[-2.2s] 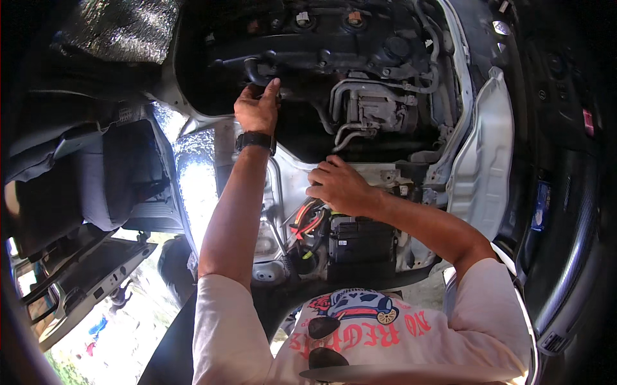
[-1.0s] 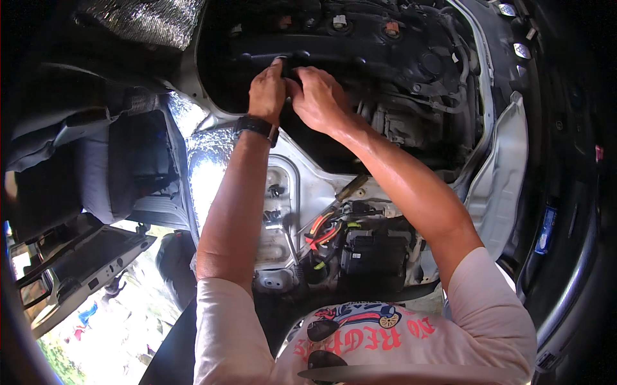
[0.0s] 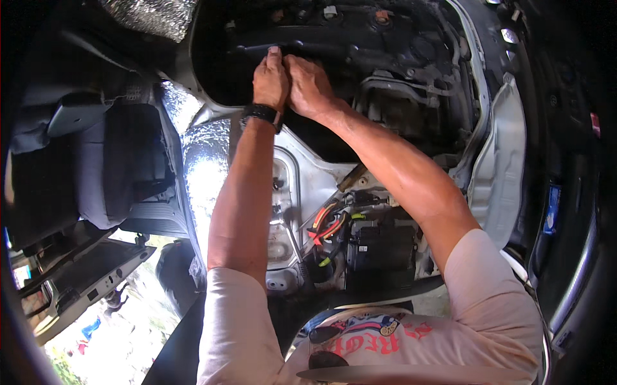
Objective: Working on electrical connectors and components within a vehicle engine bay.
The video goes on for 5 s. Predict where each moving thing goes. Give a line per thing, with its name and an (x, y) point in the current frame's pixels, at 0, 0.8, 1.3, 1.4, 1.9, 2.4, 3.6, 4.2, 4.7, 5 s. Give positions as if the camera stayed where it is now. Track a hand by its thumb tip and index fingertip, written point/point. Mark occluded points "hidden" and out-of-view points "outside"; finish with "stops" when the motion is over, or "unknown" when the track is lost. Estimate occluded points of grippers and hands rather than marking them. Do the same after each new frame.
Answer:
left hand: (276, 48)/(286, 55) (270, 51)/(286, 56) (272, 47)/(290, 51) (272, 46)/(290, 52) (266, 49)/(276, 58) (281, 57)/(277, 70) (275, 54)/(289, 53) (278, 54)/(281, 66) (279, 48)/(288, 57) (274, 47)/(300, 52)
right hand: (284, 77)/(287, 69) (282, 75)/(287, 71) (362, 49)/(365, 37) (419, 33)/(422, 22) (388, 18)/(393, 5) (382, 21)/(389, 5) (370, 18)/(380, 2) (367, 18)/(375, 3) (345, 36)/(347, 24) (313, 65)/(312, 58)

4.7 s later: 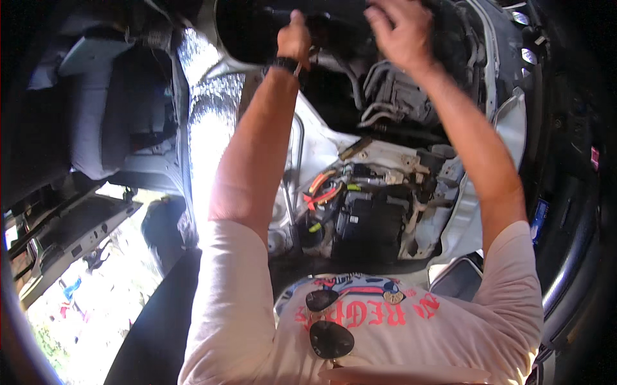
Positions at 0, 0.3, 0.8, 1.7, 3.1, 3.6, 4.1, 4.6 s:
screwdriver with black and yellow handle: (339, 158) (339, 158) (327, 165) (346, 11) outside (326, 8) outside (337, 14)
left hand: (287, 12)/(294, 22) (283, 10)/(308, 19) (276, 6)/(296, 19) (297, 16)/(297, 23) (315, 5)/(307, 23) (312, 10)/(315, 23) (315, 7)/(311, 25) (308, 8)/(319, 22)
right hand: (361, 10)/outside (322, 33)/(321, 26) (352, 158)/(341, 145) (390, 26)/(373, 4) outside (371, 21)/(343, 4) outside (377, 34)/(347, 12)

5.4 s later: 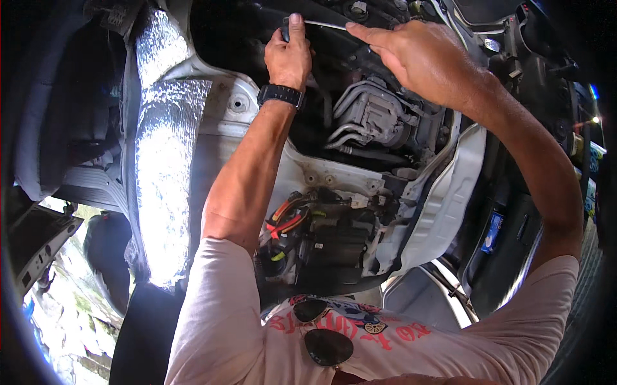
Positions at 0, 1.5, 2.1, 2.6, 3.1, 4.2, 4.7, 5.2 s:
screwdriver with black and yellow handle: (349, 29) (332, 149) (242, 202) (243, 195) (250, 189) stops
left hand: (297, 16)/(299, 34) (206, 103)/(194, 73) (181, 145)/(167, 111) (182, 144)/(167, 109) (264, 43)/(257, 43) (265, 35)/(274, 39) (282, 22)/(282, 35) (279, 27)/(274, 35)
right hand: (377, 47)/(348, 27) (341, 164)/(339, 147) (263, 206)/(248, 200) (252, 193)/(245, 179) (277, 55)/(278, 47) (279, 43)/(272, 52) (278, 44)/(278, 51) (276, 47)/(277, 47)

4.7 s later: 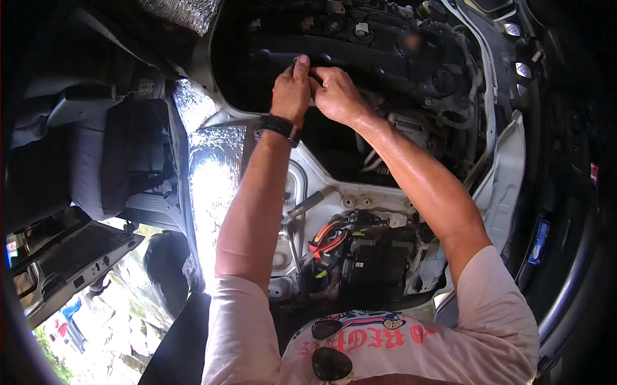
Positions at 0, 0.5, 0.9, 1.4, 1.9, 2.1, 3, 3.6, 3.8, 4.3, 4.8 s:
left hand: (304, 58)/(310, 68) (303, 63)/(303, 68) (308, 67)/(307, 73) (307, 68)/(308, 76) (303, 68)/(307, 74) (292, 65)/(309, 68) (266, 110)/(261, 111) (233, 170)/(227, 142) (232, 170)/(226, 142) (233, 170)/(226, 141) (239, 169)/(229, 142)
right hand: (305, 79)/(308, 84) (304, 83)/(305, 81) (309, 86)/(312, 84) (313, 86)/(312, 83) (308, 86)/(310, 82) (312, 88)/(311, 81) (412, 61)/(411, 47) (430, 65)/(433, 61) (429, 65)/(432, 61) (352, 129)/(342, 107) (308, 128)/(299, 108)

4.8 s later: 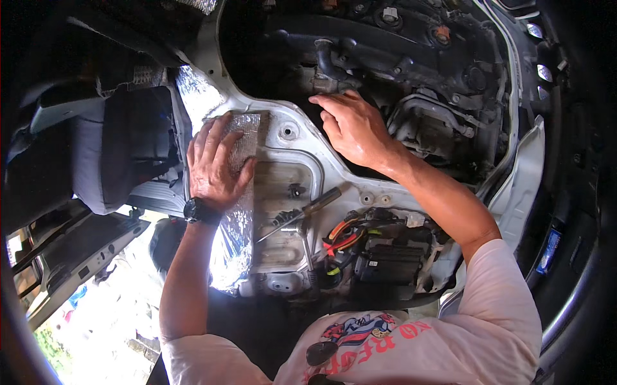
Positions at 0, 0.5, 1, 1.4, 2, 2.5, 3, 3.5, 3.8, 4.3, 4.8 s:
left hand: (248, 160)/(237, 131) (249, 159)/(238, 130) (249, 159)/(239, 131) (247, 158)/(238, 129) (329, 61)/(314, 73) (310, 56)/(310, 65) (314, 24)/(272, 5) (311, 126)/(301, 113) (277, 55)/(252, 33) (471, 282)/(488, 203) (314, 100)/(296, 88)
right hand: (325, 117)/(316, 95) (335, 117)/(327, 104) (351, 44)/(344, 27) (389, 28)/(383, 16) (371, 41)/(369, 28) (370, 41)/(365, 26) (365, 42)/(362, 23) (371, 37)/(367, 19) (363, 35)/(359, 17) (358, 40)/(359, 20) (398, 154)/(398, 137)

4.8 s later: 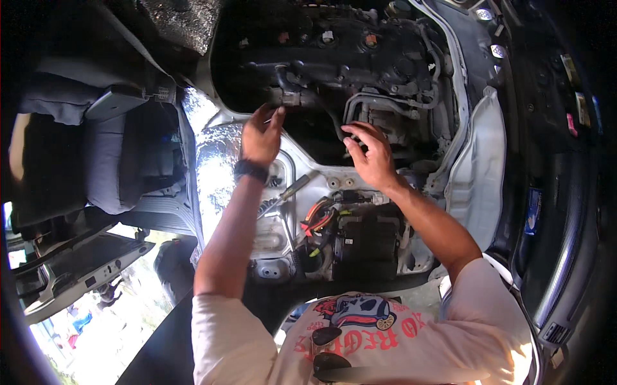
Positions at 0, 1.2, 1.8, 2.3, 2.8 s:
left hand: (275, 111)/(264, 106) (268, 75)/(283, 75) (273, 72)/(283, 74) (271, 74)/(283, 76) (268, 73)/(281, 77)
right hand: (343, 139)/(341, 127) (275, 76)/(276, 84) (277, 75)/(286, 79) (274, 79)/(283, 81) (278, 83)/(285, 80)

